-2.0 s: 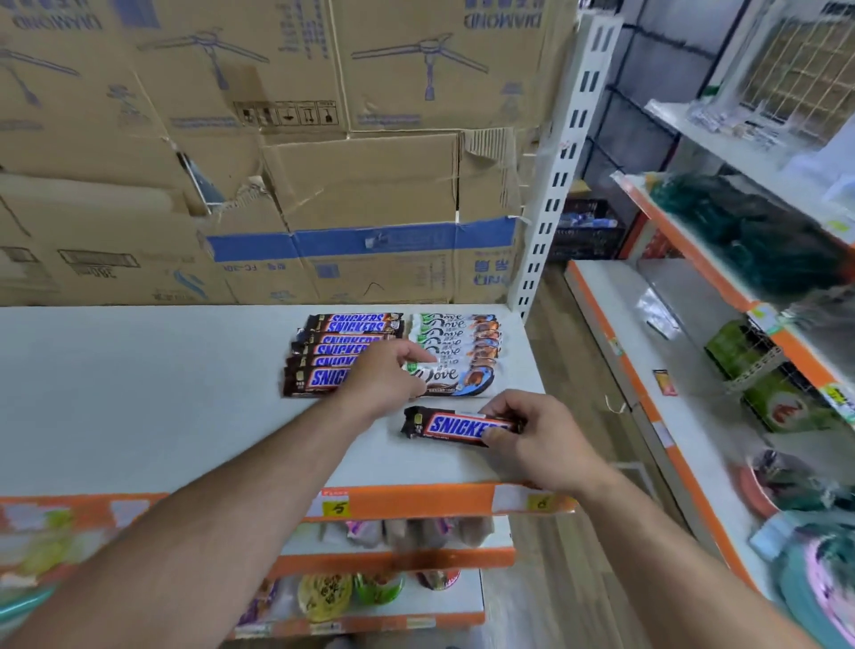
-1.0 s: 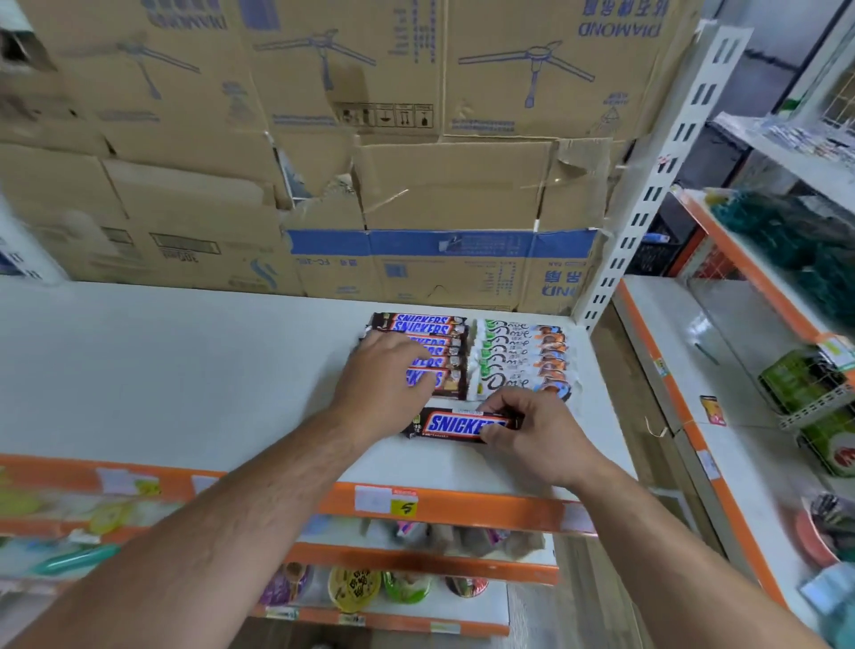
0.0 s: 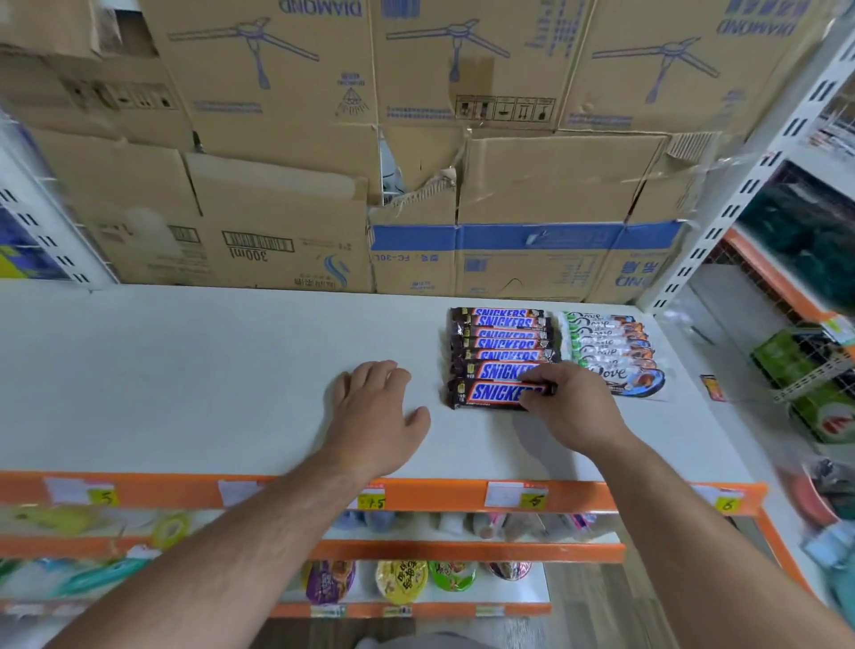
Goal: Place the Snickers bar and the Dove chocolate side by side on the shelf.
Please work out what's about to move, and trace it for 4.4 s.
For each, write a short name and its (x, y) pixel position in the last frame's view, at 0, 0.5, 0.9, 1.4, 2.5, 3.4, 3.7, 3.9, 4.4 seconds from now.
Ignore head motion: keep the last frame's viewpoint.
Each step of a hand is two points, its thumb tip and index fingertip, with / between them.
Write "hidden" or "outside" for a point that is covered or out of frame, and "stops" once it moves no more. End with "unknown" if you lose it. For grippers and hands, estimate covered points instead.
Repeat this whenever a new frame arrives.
left hand: (419, 405)/(405, 371) (420, 403)/(406, 369) (420, 404)/(407, 369) (415, 410)/(397, 369) outside outside outside outside outside
right hand: (522, 394)/(518, 381) (531, 380)/(530, 369) (534, 390)/(535, 379) (485, 439)/(488, 400) outside outside outside outside outside

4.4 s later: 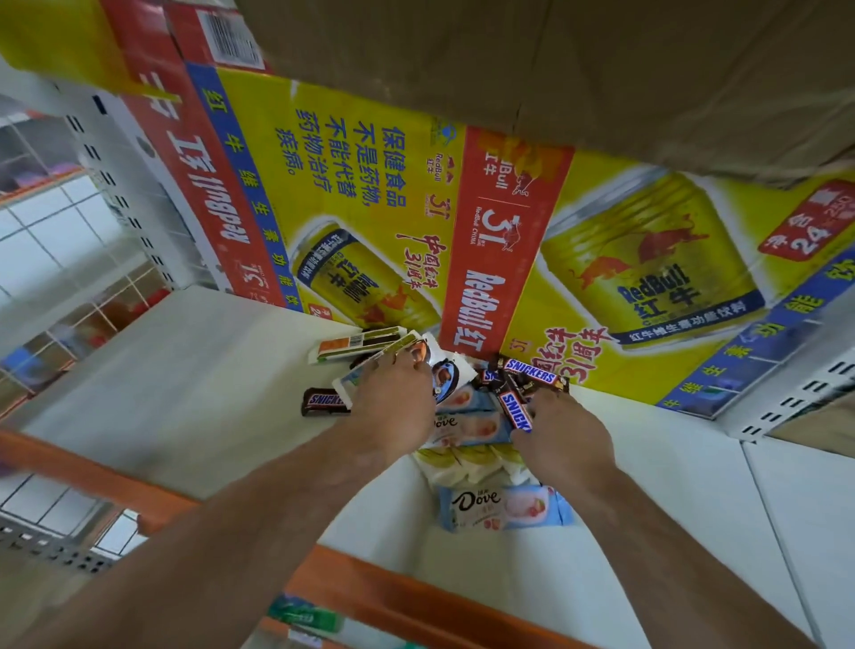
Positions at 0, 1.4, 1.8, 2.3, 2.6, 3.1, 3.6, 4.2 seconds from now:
white Dove chocolate bar: (430, 375) (632, 557) outside outside outside outside outside outside
Snickers bar: (516, 411) (740, 593) outside outside outside outside outside outside
left hand: (427, 399)/(416, 370) (626, 611)/(650, 550) outside outside outside outside outside outside
right hand: (515, 425)/(532, 409) (762, 631)/(756, 600) outside outside outside outside outside outside

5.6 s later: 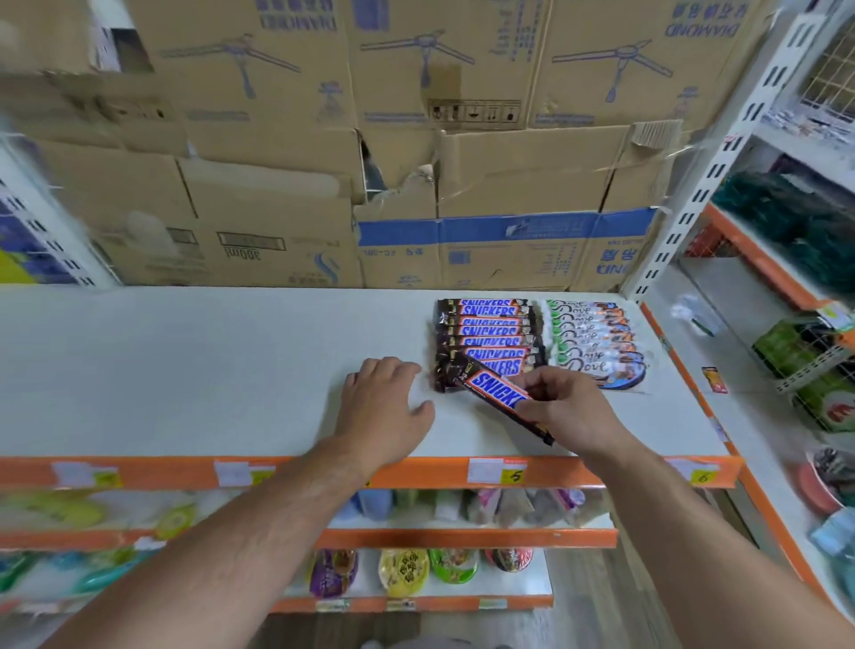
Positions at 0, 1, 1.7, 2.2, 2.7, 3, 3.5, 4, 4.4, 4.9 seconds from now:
Snickers bar: (502, 395) (486, 389) (491, 382) stops
left hand: (426, 403)/(417, 371) (427, 400)/(418, 368) (428, 400)/(418, 363) (302, 416)/(300, 366) outside outside outside outside outside outside
right hand: (517, 408)/(511, 396) (508, 386)/(499, 376) (503, 412)/(509, 403) (345, 420)/(357, 382) (4, 450)/(24, 404) outside outside outside outside outside

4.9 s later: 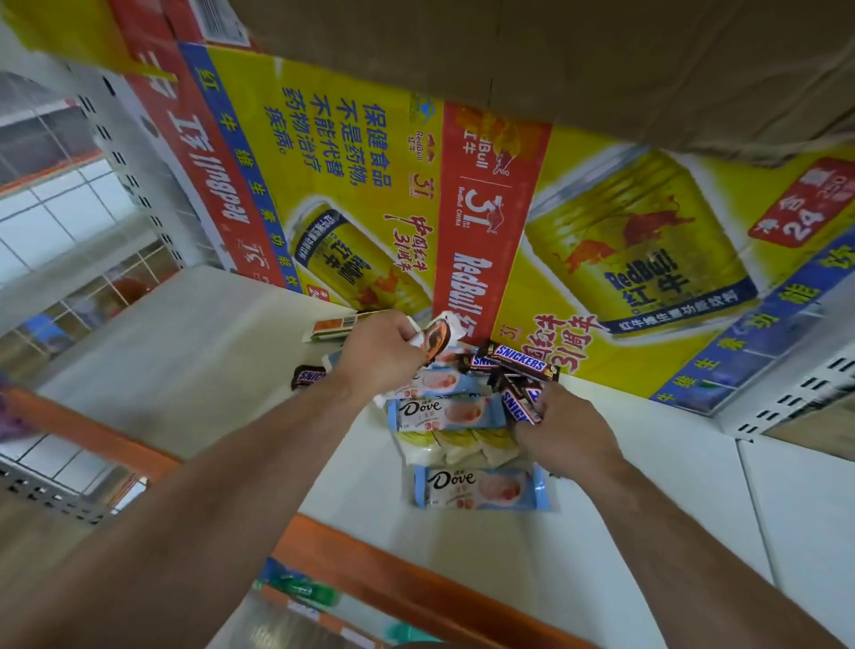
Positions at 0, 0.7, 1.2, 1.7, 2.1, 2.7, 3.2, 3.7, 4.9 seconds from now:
white and orange Dove chocolate bar: (427, 341) (546, 450) (631, 544) outside outside outside outside outside outside
Snickers bar: (522, 407) (647, 484) (763, 573) outside outside hidden hidden outside outside
left hand: (416, 351)/(411, 346) (564, 456)/(558, 439) (670, 542)/(672, 517) outside outside outside outside outside outside
right hand: (519, 425)/(537, 412) (663, 520)/(664, 497) (789, 610)/(784, 584) outside outside unknown

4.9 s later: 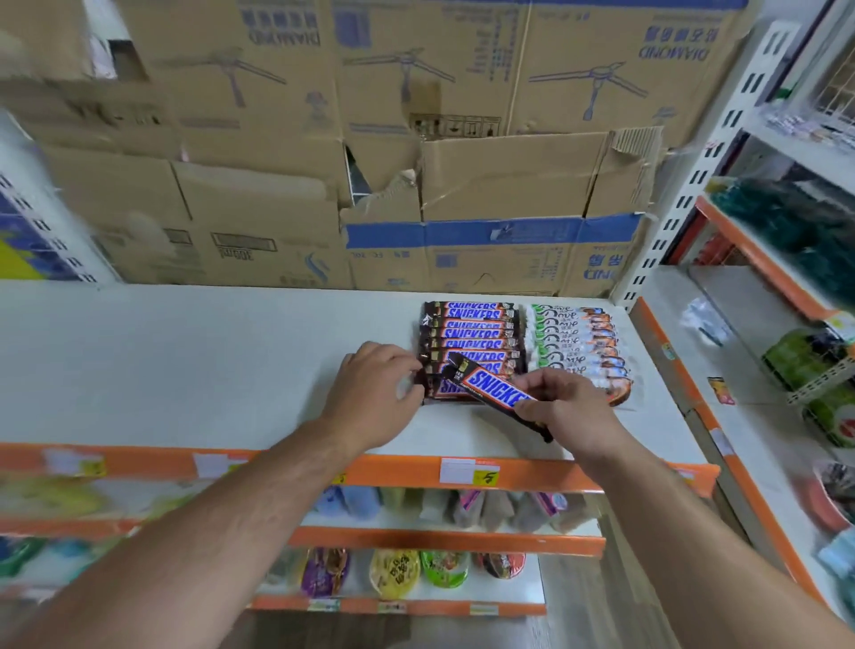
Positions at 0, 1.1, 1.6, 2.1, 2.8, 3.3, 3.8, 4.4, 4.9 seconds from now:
Snickers bar: (500, 393) (464, 401) stops
left hand: (418, 386)/(418, 367) (395, 401)/(386, 370) (395, 401)/(386, 365) (288, 413)/(274, 370) outside outside outside outside outside
right hand: (517, 406)/(512, 397) (490, 401)/(506, 398) (486, 427)/(493, 413) (343, 430)/(358, 385) outside outside outside outside outside

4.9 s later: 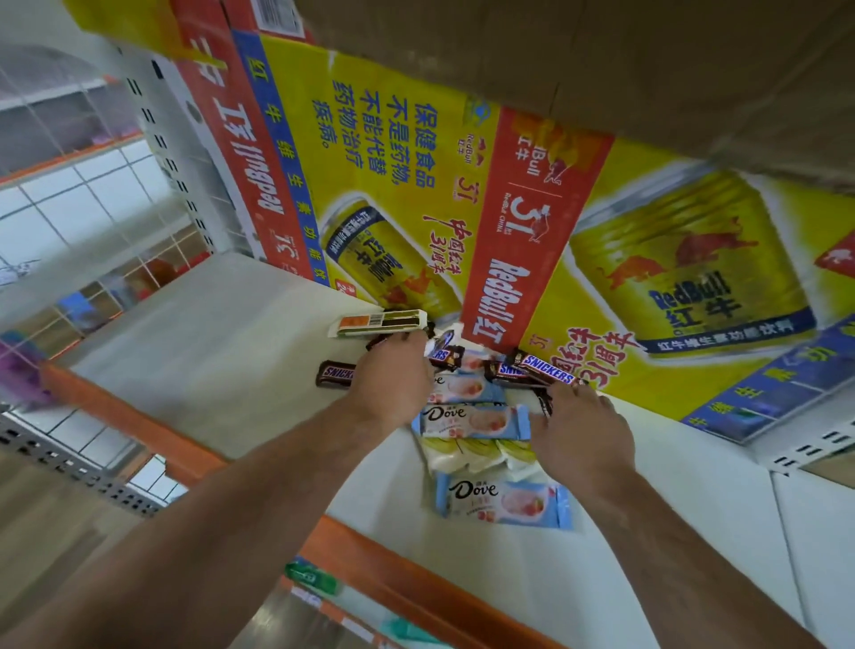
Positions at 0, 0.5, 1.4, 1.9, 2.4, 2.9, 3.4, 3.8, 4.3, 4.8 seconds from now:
white Dove chocolate bar: (430, 348) (499, 384) (633, 516) outside outside hidden hidden outside outside outside
Snickers bar: (548, 404) (586, 469) (740, 570) outside outside hidden hidden hidden outside outside
left hand: (422, 357)/(420, 343) (492, 399)/(500, 398) (646, 553)/(645, 503) outside outside unknown
right hand: (535, 407)/(554, 393) (574, 472)/(594, 467) (759, 583)/(731, 593) outside outside unknown

